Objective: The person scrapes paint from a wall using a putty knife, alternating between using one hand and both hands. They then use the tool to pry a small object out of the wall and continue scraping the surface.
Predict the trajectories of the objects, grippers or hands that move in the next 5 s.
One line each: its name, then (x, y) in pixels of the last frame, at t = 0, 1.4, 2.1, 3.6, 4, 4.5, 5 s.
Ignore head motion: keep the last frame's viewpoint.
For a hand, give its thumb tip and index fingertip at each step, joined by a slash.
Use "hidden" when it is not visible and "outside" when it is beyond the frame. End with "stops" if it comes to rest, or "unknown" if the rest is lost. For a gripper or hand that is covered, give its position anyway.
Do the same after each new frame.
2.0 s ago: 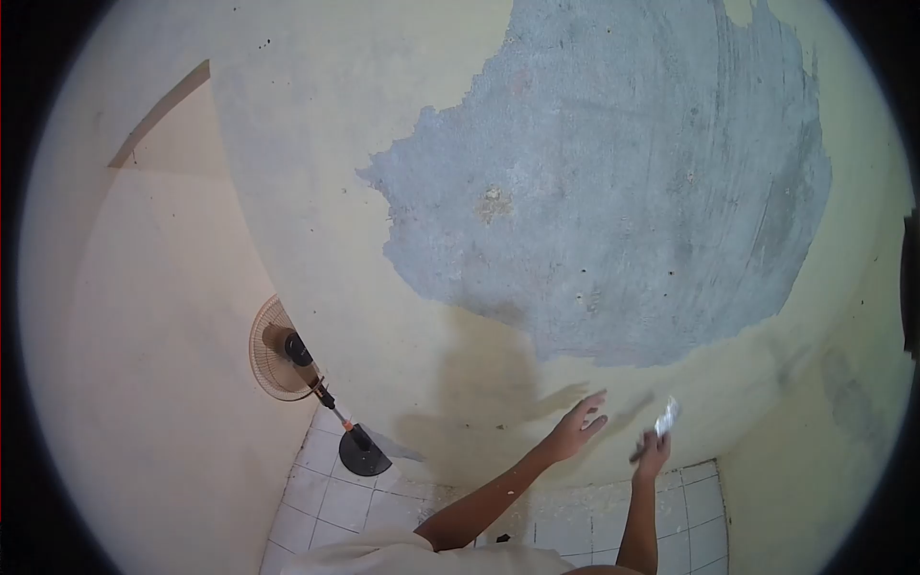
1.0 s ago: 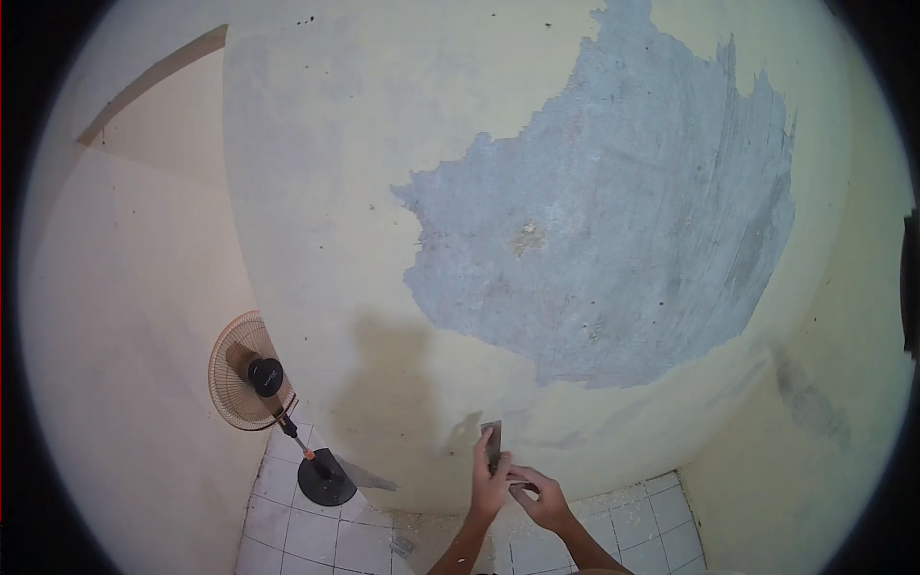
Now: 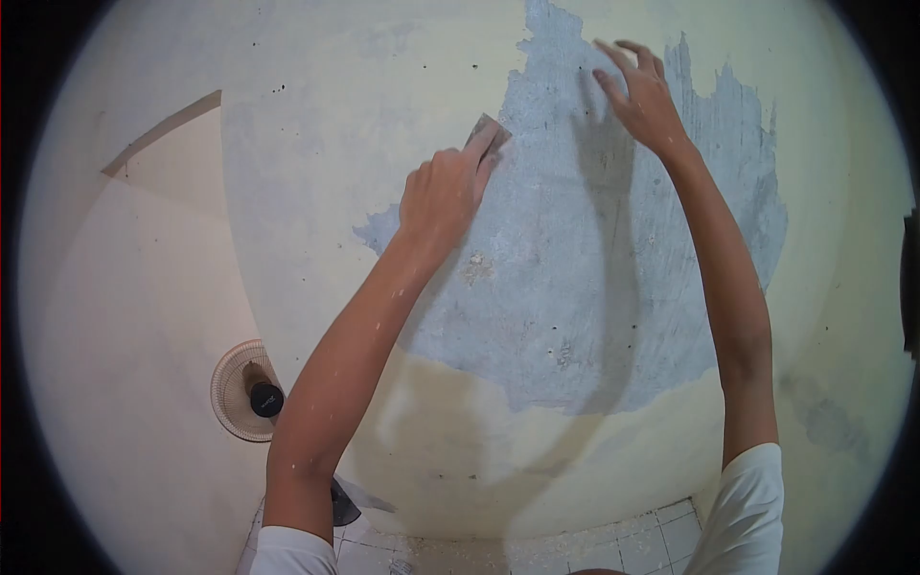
wooden-handled putty knife: (482, 142) (509, 114) (524, 83) (526, 46) (533, 47) stops
left hand: (487, 162)/(486, 132) (519, 123)/(508, 116) (522, 85)/(515, 87) (525, 57)/(512, 55) (528, 57)/(519, 57) (532, 52)/(522, 56) (539, 54)/(518, 53)
right hand: (602, 70)/(602, 42) (640, 103)/(643, 81) (640, 103)/(643, 80) (643, 108)/(642, 92) (645, 105)/(644, 89) (645, 106)/(643, 91) (648, 109)/(644, 96)

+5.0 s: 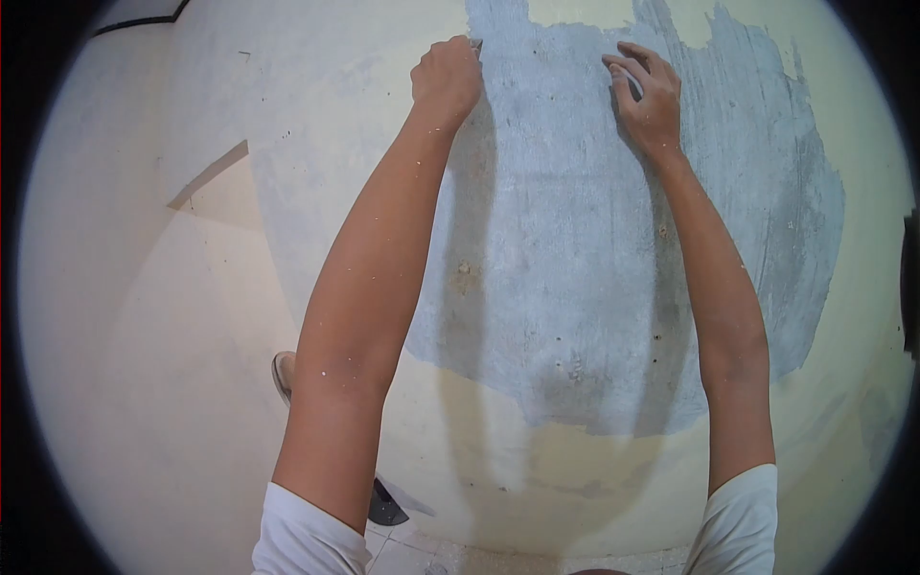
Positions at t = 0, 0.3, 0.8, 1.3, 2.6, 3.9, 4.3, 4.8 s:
wooden-handled putty knife: (474, 46) (469, 30) (461, 33) (453, 14) hidden (376, 382) (389, 256) (432, 223)
left hand: (477, 52)/(463, 57) (468, 38)/(456, 43) (463, 37)/(454, 36) (454, 19)/(443, 17) outside (378, 425)/(385, 414) (367, 401)/(350, 369) unknown
right hand: (615, 75)/(609, 62) (614, 72)/(607, 61) (615, 70)/(610, 59) (614, 76)/(607, 61) (685, 212)/(680, 174) (370, 385)/(380, 358) (388, 269)/(383, 241) (428, 228)/(430, 207)

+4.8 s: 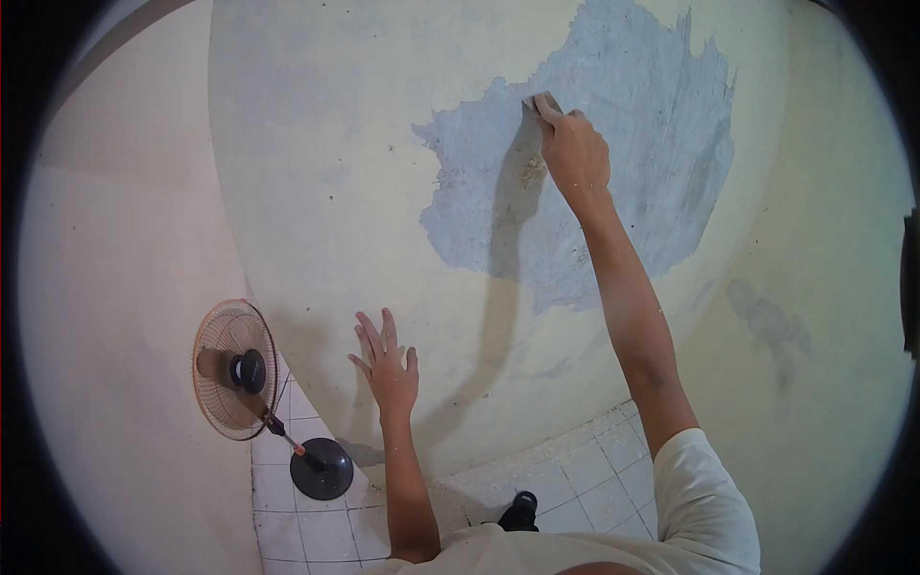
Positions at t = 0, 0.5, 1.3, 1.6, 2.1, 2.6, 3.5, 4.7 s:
wooden-handled putty knife: (545, 115) (543, 98) (542, 91) (535, 103) (542, 88) (542, 90) (527, 87) hidden
right hand: (545, 119)/(539, 100) (545, 104)/(535, 88) (543, 93)/(537, 77) (538, 109)/(531, 89) (542, 96)/(534, 74) (547, 101)/(535, 78) (534, 101)/(521, 77) (575, 511)/(578, 496)

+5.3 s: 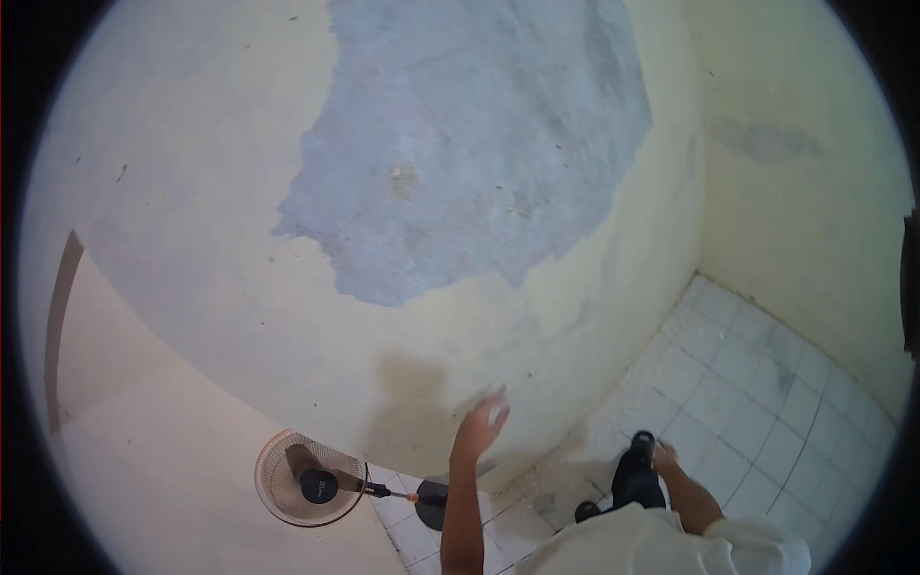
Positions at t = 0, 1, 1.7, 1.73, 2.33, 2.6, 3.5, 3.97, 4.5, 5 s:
wooden-handled putty knife: hidden (484, 391) (460, 298) (454, 287) (371, 182) (378, 168) (360, 165) (355, 163) (355, 163) (353, 144)
left hand: (507, 410)/(502, 388) (475, 370)/(484, 362) (454, 294)/(476, 288) (447, 285)/(470, 279) (338, 193)/(338, 155) (352, 176)/(349, 143) (346, 154)/(345, 136) (339, 147)/(338, 133) (350, 149)/(341, 133) (346, 130)/(339, 113)
right hand: (649, 450)/(652, 441) (492, 401)/(495, 418) (468, 304)/(464, 319) (462, 296)/(458, 310) (367, 162)/(355, 176) (373, 141)/(375, 158) (361, 137)/(336, 139) (355, 131)/(333, 128) (358, 133)/(337, 124) (355, 117)/(341, 110)

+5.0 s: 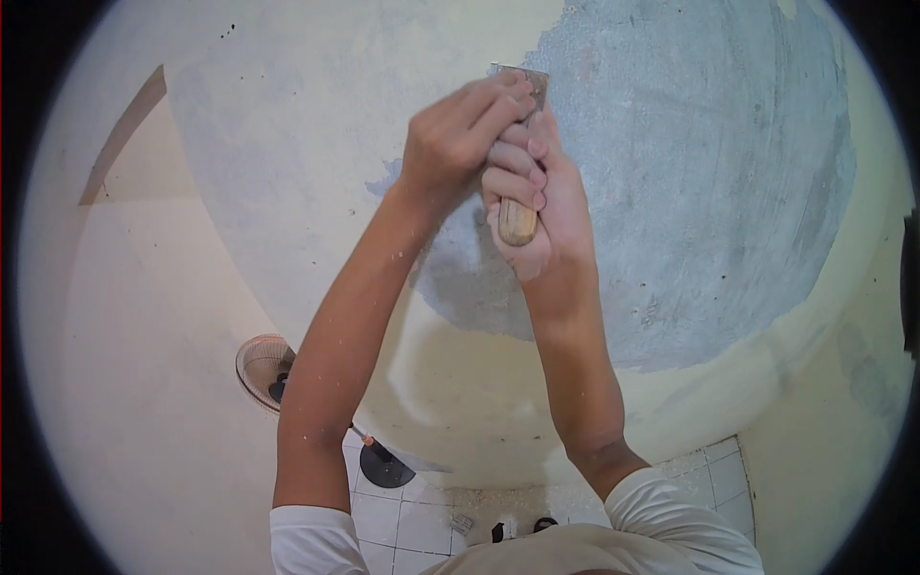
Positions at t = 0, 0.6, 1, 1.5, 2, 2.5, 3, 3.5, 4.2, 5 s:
wooden-handled putty knife: (519, 151) (529, 163) (534, 149) (552, 104) (561, 107) (569, 88) (580, 39) (585, 68) outside hidden
left hand: (520, 127)/(523, 98) (525, 138)/(526, 111) (532, 126)/(538, 99) (553, 82)/(557, 59) (560, 81)/(567, 61) (558, 62)/(574, 46) (568, 21)/(580, 5) (579, 33)/(590, 16) outside (412, 557)/(407, 543)
right hand: (541, 117)/(527, 94) (546, 120)/(540, 108) (543, 113)/(547, 93) (558, 71)/(568, 53) (571, 63)/(578, 56) (568, 54)/(585, 51) (584, 2)/(594, 1) (580, 33)/(595, 29) outside (661, 499)/(656, 506)

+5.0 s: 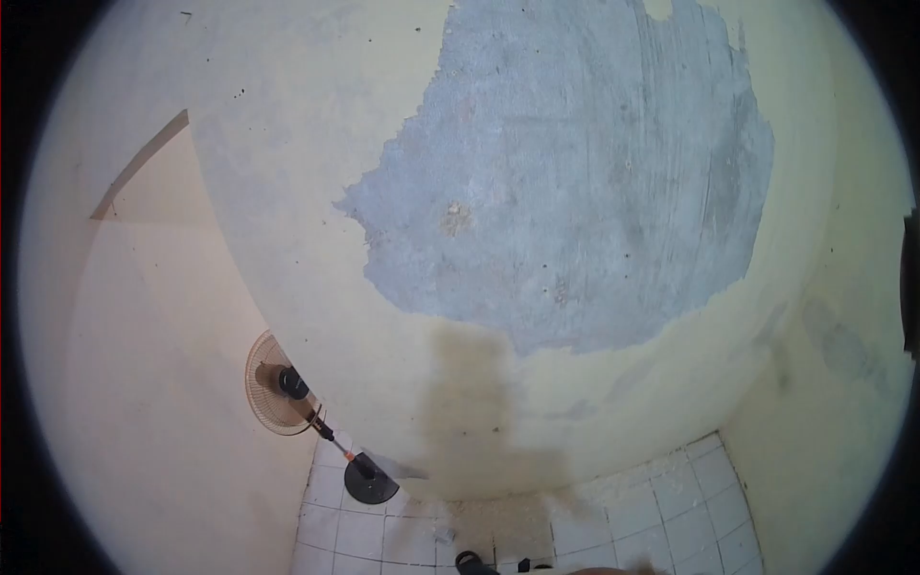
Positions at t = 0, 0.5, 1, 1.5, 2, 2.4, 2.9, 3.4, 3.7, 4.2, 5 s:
wooden-handled putty knife: hidden hidden (544, 101) (464, 14) (454, 9) (458, 10) outside outside outside outside outside
left hand: (383, 538)/(377, 524) (414, 542)/(401, 533) (394, 201)/(391, 165) (385, 167)/(389, 131) (383, 171)/(385, 138) stops
right hand: (622, 479)/(619, 488) (697, 485)/(705, 479) (567, 142)/(545, 97) (480, 28)/(477, 20) (473, 21)/(469, 15) (470, 22)/(463, 7) outside (475, 5)/outside outside outside outside

